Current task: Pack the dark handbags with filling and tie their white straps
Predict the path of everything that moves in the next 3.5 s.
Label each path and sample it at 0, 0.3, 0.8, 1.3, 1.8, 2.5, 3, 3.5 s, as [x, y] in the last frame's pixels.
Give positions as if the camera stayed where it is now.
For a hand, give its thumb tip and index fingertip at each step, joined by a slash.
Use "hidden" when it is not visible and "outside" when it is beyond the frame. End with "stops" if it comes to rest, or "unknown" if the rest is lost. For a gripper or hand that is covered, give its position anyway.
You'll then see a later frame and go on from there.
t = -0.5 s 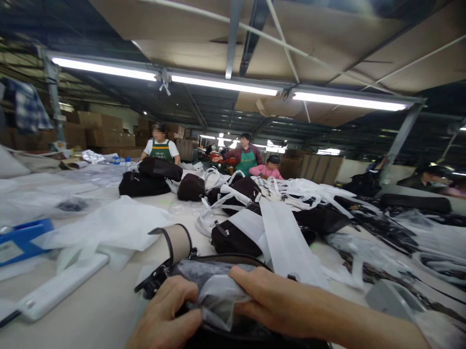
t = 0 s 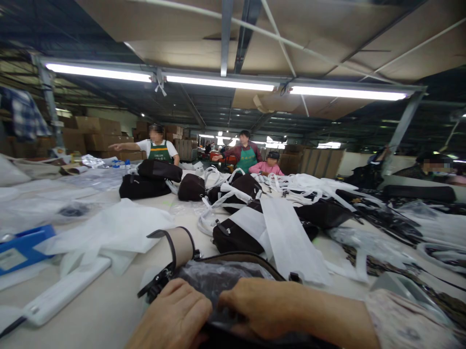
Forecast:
dark handbag with white-wrapped handles: [226, 310] [237, 316] [241, 318] [230, 298] [236, 297] [207, 300] [206, 298] [192, 298]
translucent plastic bag filling: [217, 281] [242, 288] [243, 286] [229, 279] [233, 284] [225, 293] [217, 288] [228, 282]
left hand: [201, 320]/[209, 323] [219, 312]/[221, 283] [217, 295]/[216, 291] [285, 334]/[296, 285] [270, 317]/[280, 294] [154, 281]/[161, 261] [163, 260]/[167, 276] [133, 270]/[137, 264]
right hand: [233, 336]/[223, 321] [276, 316]/[258, 287] [287, 310]/[284, 319] [323, 281]/[311, 266] [286, 265]/[277, 266] [189, 271]/[190, 283] [197, 231]/[187, 208] [239, 269]/[229, 277]

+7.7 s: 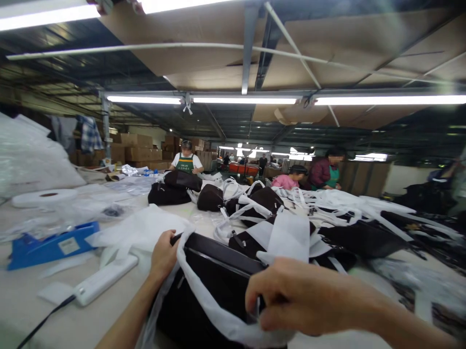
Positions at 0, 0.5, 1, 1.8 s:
dark handbag with white-wrapped handles: [211, 296] [217, 307] [206, 282] [228, 284]
left hand: [180, 239]/[176, 240] [182, 239]/[179, 243] [179, 232]/[178, 238] [246, 199]/[249, 195]

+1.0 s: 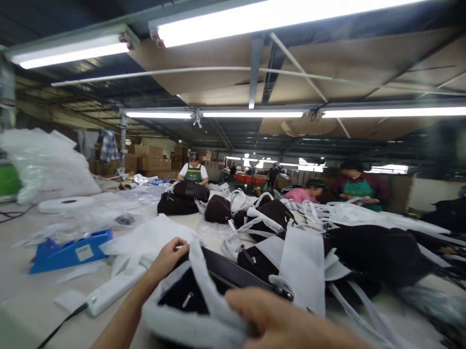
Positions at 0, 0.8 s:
dark handbag with white-wrapped handles: [218, 296] [242, 298]
left hand: [191, 242]/[189, 247] [258, 212]/[261, 208]
right hand: [243, 318]/[231, 312] [276, 209]/[277, 207]

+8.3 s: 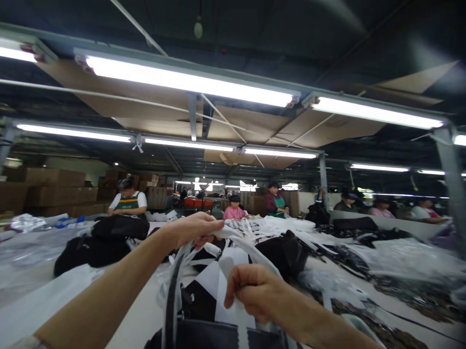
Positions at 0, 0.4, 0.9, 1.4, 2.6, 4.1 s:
dark handbag with white-wrapped handles: [215, 337] [204, 315] [208, 316] [212, 310] [203, 314] [204, 318]
narrow white tie strip: [239, 296] [227, 263] [224, 254] [219, 215] [210, 224] [202, 226]
left hand: [232, 224]/[219, 241] [239, 225]/[220, 239] [222, 223]/[219, 225] [217, 208]/[213, 207] [211, 215]/[208, 217] [200, 226]/[198, 221]
right hand: [247, 295]/[235, 291] [237, 259]/[229, 255] [233, 254]/[214, 239] [218, 225]/[217, 234] [209, 220]/[212, 227] [201, 219]/[203, 221]

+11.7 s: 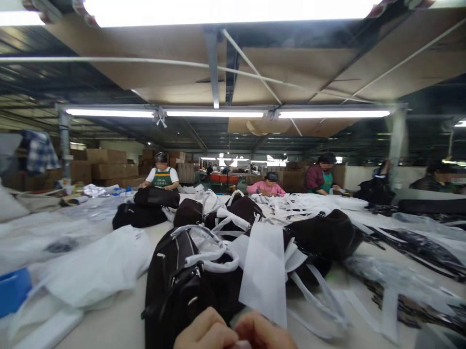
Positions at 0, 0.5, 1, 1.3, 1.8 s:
dark handbag with white-wrapped handles: [186, 291] [191, 291] [182, 284] [167, 294] [167, 294]
small white wrapping piece: hidden hidden hidden [209, 286] [221, 309]

